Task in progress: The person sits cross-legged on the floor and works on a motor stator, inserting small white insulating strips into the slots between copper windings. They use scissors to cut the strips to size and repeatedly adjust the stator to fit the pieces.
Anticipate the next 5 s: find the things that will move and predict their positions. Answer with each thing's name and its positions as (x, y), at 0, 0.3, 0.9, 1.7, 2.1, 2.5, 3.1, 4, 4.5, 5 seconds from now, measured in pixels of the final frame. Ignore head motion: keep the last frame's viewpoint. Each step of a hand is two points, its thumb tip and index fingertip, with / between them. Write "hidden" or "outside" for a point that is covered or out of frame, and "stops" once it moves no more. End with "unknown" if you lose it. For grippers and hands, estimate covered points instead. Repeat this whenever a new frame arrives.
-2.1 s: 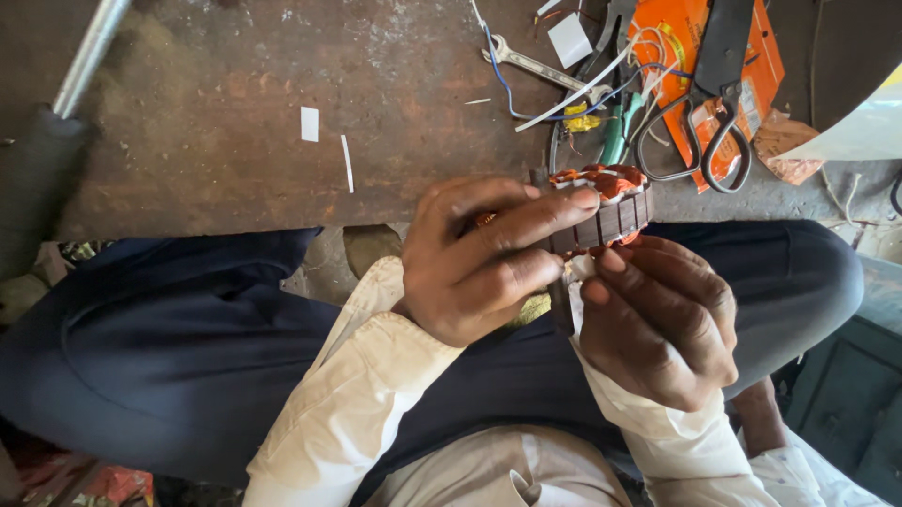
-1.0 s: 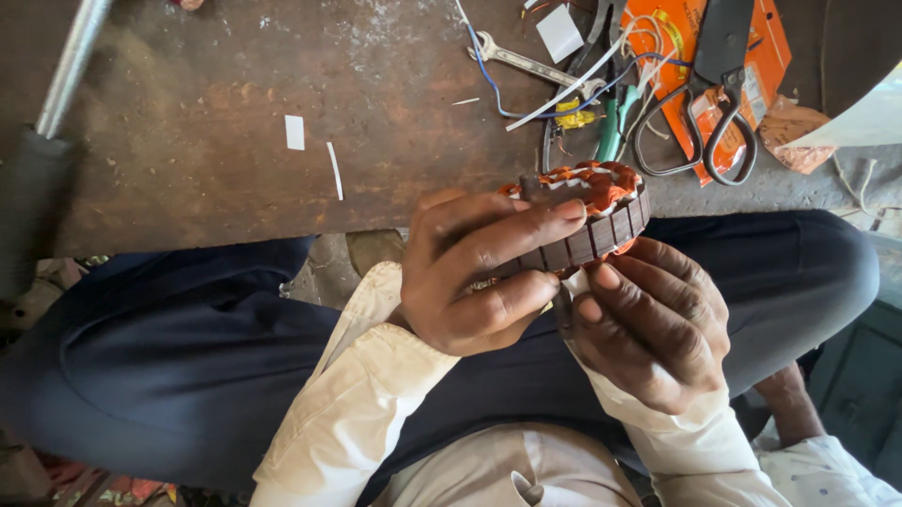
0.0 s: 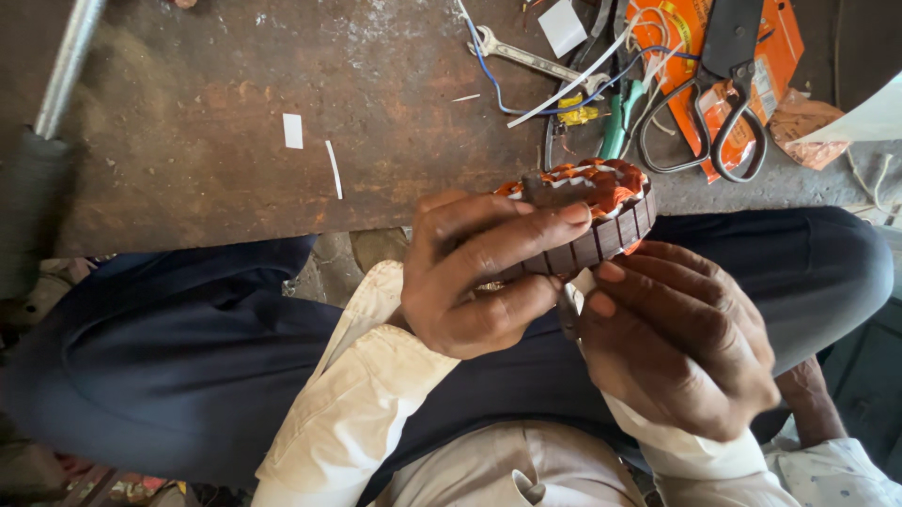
motor stator with copper windings: (568, 228) (569, 226) (571, 220) (572, 216) (573, 236) (573, 237) (566, 249) (579, 254) (560, 263) (555, 259)
small white insulating strip: (581, 282) (584, 279) (587, 265) (593, 233) (586, 258) (589, 253) (584, 254) (586, 264) (574, 316) (568, 313)
left hand: (566, 279)/(543, 291) (565, 292)/(544, 292) (579, 286)/(554, 278) (565, 241)/(550, 249) (593, 275)/(546, 256) (592, 269)/(505, 263) (588, 294)/(539, 226) (592, 301)/(567, 239) (557, 344)/(559, 300) (553, 329)/(547, 292)
right hand: (586, 283)/(594, 305) (593, 281)/(600, 294) (600, 273)/(598, 275) (616, 262)/(600, 256) (595, 287)/(620, 217) (591, 274)/(618, 232) (589, 287)/(619, 241) (586, 296)/(621, 259) (571, 328)/(621, 270) (571, 323)/(603, 260)

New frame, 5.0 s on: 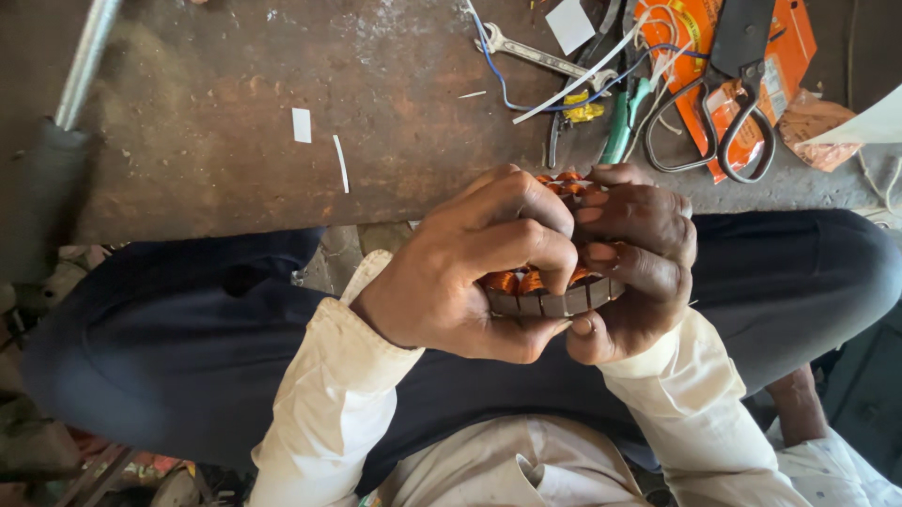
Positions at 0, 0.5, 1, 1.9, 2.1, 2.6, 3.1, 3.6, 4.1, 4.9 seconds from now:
motor stator with copper windings: (554, 251) (561, 250) (551, 254) (543, 240) (544, 240) (551, 241) (537, 250) (543, 248) (535, 254) (545, 242)
small white insulating strip: (565, 303) (564, 297) (563, 278) (573, 256) (571, 261) (546, 253) (547, 302) (551, 283) (547, 311) (557, 256)
left hand: (551, 319)/(545, 282) (548, 307)/(538, 260) (568, 293)/(551, 250) (530, 256)/(530, 245) (529, 259)/(526, 253) (550, 279)/(541, 248) (543, 330)/(526, 302) (550, 321)/(524, 287) (552, 350)/(518, 299) (565, 298)/(530, 196)
right hand: (568, 313)/(601, 252) (562, 317)/(597, 256) (571, 294)/(602, 228) (545, 266)/(581, 207) (541, 271)/(578, 211) (553, 270)/(599, 219) (542, 327)/(598, 282) (546, 312)/(599, 261) (596, 315)/(611, 303) (612, 253)/(627, 236)

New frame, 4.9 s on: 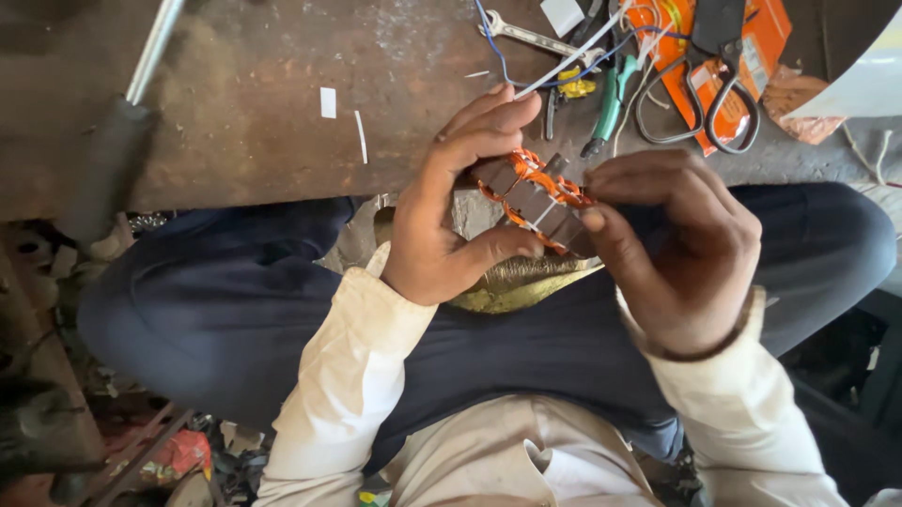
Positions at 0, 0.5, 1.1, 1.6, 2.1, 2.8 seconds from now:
motor stator with copper windings: (533, 201) (558, 193) (527, 179) (525, 174) (526, 170) (524, 165)
left hand: (552, 256)/(517, 156) (547, 218)/(515, 142) (529, 204)/(483, 131) (512, 190)/(506, 189) stops
right hand: (595, 210)/(609, 195) (679, 179)/(615, 162) (632, 148)/(586, 137) (568, 190)/(584, 139) (560, 189)/(578, 136) (542, 191)/(552, 198)

